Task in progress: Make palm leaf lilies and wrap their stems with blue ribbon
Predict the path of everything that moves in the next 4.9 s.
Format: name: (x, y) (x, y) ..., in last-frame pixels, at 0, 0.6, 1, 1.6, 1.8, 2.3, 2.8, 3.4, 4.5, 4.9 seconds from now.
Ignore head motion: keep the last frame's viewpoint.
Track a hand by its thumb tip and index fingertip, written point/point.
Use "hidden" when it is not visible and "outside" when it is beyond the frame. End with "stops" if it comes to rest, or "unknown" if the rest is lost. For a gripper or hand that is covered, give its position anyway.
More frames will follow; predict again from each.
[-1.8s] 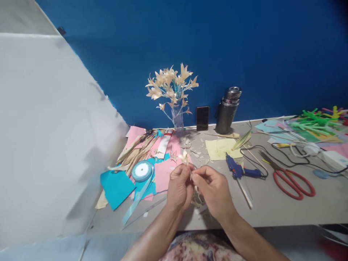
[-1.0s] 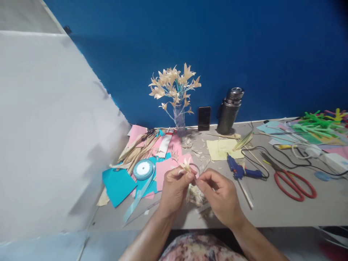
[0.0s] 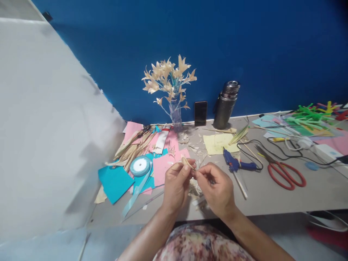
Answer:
palm leaf lily with thin stem: (186, 162) (185, 161) (184, 159) (184, 156) (189, 154) (192, 152) (205, 173) (202, 170) (190, 153) (195, 155)
left hand: (190, 166)/(192, 163) (192, 165)/(193, 166) (192, 165)/(191, 167) (191, 163)/(190, 166) (195, 162)/(193, 165) (198, 161)/(197, 166) (206, 177)/(209, 181) (199, 178)/(204, 184) (197, 166)/(196, 167) (200, 168)/(197, 169)
right hand: (199, 172)/(199, 179) (196, 172)/(198, 179) (194, 175)/(195, 177) (195, 177)/(195, 182) (197, 174)/(197, 180) (203, 163)/(200, 164) (206, 175)/(206, 178) (199, 176)/(200, 175) (198, 182)/(201, 189) (202, 182)/(201, 183)

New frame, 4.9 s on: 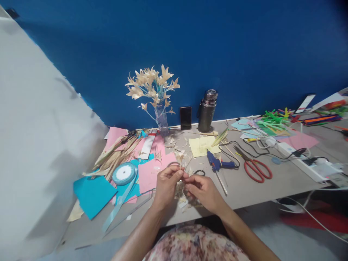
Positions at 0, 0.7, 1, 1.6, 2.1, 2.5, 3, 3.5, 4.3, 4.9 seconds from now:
palm leaf lily with thin stem: (180, 159) (187, 164) (190, 164) (196, 165) (196, 164) (196, 163) (183, 168) (177, 169) stops
left hand: (184, 170)/(182, 171) (189, 176)/(189, 181) (189, 177)/(190, 181) (193, 180)/(194, 181) (194, 179)/(195, 176) (195, 179)/(196, 181) (185, 174)/(185, 172) (182, 172)/(183, 172) (178, 171)/(178, 172) (179, 174)/(177, 178)
right hand: (187, 184)/(185, 185) (186, 171)/(189, 179) (189, 170)/(193, 178) (194, 165)/(197, 174) (194, 161)/(196, 169) (194, 160)/(197, 168) (182, 176)/(186, 180) (182, 183)/(184, 184) (183, 181)/(182, 182) (184, 183)/(184, 185)

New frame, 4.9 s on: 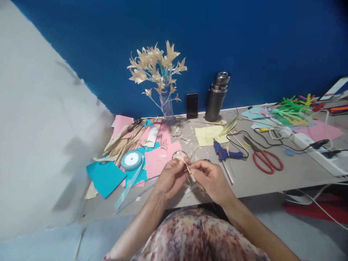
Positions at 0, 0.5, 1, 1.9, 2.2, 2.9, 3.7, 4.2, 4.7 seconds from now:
palm leaf lily with thin stem: (181, 157) (182, 157) (182, 157) (182, 158) (180, 157) (176, 162) (191, 137) (172, 148) (167, 155)
left hand: (185, 162)/(182, 166) (188, 162)/(188, 165) (190, 164)/(191, 167) (189, 165)/(191, 170) (188, 165)/(190, 168) (188, 168)/(188, 170) (202, 146)/(201, 150) (177, 158)/(175, 162) (167, 156)/(167, 162)
right hand: (190, 171)/(189, 173) (191, 171)/(190, 173) (193, 171)/(192, 176) (191, 172)/(192, 178) (190, 171)/(191, 176) (193, 172)/(190, 177) (205, 157)/(202, 161) (181, 163)/(176, 165) (170, 158)/(170, 165)

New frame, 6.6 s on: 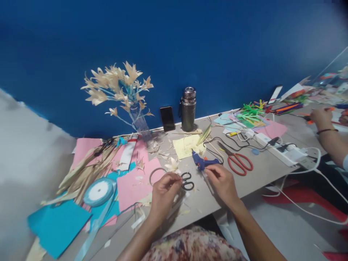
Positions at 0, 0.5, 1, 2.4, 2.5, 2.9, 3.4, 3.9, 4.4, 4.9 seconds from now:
palm leaf lily with thin stem: (173, 166) (164, 170) (163, 177) (136, 180) (138, 174) (141, 167) (139, 186) (138, 196) (114, 207) (108, 184)
small palm leaf lily: (202, 154) (177, 171) (177, 170) (210, 155) stops
fringed palm leaf piece: (140, 165) (140, 165) (140, 165) (140, 165) (140, 165) (140, 165) (140, 165) (140, 165) (117, 167) (131, 173)
left hand: (181, 181)/(182, 183) (168, 183)/(172, 191) (165, 186)/(169, 190) (134, 181)/(138, 183) (135, 178)/(138, 182) (140, 173)/(142, 176) (138, 189)/(138, 195) (137, 200)/(136, 207) (114, 212)/(116, 220) (114, 186)/(114, 189)
right hand: (205, 171)/(204, 174) (174, 180)/(171, 186) (170, 182)/(169, 188) (211, 171)/(212, 173) (211, 172)/(213, 173) (213, 174)/(215, 175) (211, 174)/(214, 176) (171, 161)/(174, 164) (108, 165)/(111, 165) (116, 172)/(127, 176)

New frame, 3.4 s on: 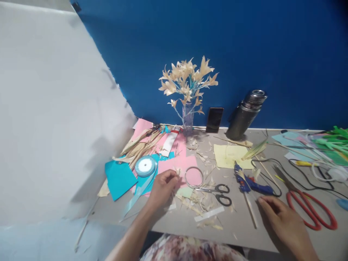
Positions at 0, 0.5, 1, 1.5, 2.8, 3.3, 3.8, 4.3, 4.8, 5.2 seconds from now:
palm leaf lily with thin stem: (179, 175) (177, 184) (158, 184) (160, 163) (174, 174) (177, 174) (179, 170) (172, 169) (160, 171) (159, 173)
fringed palm leaf piece: (177, 154) (177, 154) (160, 149) (176, 161) (186, 182) (186, 180) (206, 166) (191, 167) (187, 162) (187, 162)
left hand: (179, 178)/(177, 183) (177, 188)/(174, 193) (158, 188)/(157, 194) (165, 167)/(162, 169) (183, 186)/(181, 179) (183, 181)/(181, 174) (183, 175)/(179, 173) (178, 173)/(174, 175) (167, 178)/(163, 179) (168, 185)/(162, 185)
right hand: (259, 199)/(260, 202) (216, 165)/(217, 169) (156, 146)/(158, 146) (171, 157)/(175, 163) (190, 185)/(186, 188) (191, 184)/(188, 184) (208, 168)/(207, 174) (199, 169)/(199, 175) (198, 170)/(195, 172) (223, 209)/(221, 216)

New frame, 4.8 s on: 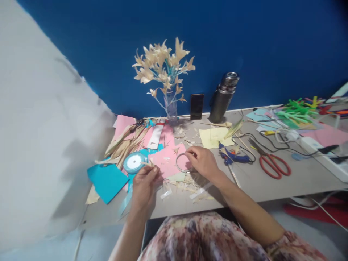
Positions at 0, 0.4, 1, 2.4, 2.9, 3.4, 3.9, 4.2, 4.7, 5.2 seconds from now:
palm leaf lily with thin stem: (150, 164) (150, 165) (136, 174) (153, 160) (156, 163) (151, 165) (152, 161) (156, 155) (163, 154) (153, 153)
thin straight stem wire: hidden hidden hidden hidden (169, 138) (165, 138) (197, 136) (191, 162) (205, 163) (198, 166)
left hand: (159, 169)/(155, 171) (160, 174)/(155, 176) (141, 181)/(138, 183) (159, 164)/(155, 167) (159, 167)/(156, 171) (154, 169)/(152, 173) (155, 164)/(153, 166) (164, 159)/(160, 161) (172, 160)/(168, 160) (164, 159)/(160, 161)
right hand: (187, 155)/(185, 157) (212, 183)/(212, 189) (224, 168)/(223, 172) (227, 167)/(227, 171) (171, 140)/(170, 141) (173, 137)/(170, 136) (213, 133)/(213, 136) (221, 165)/(218, 168) (234, 164)/(231, 167) (223, 161)/(217, 160)

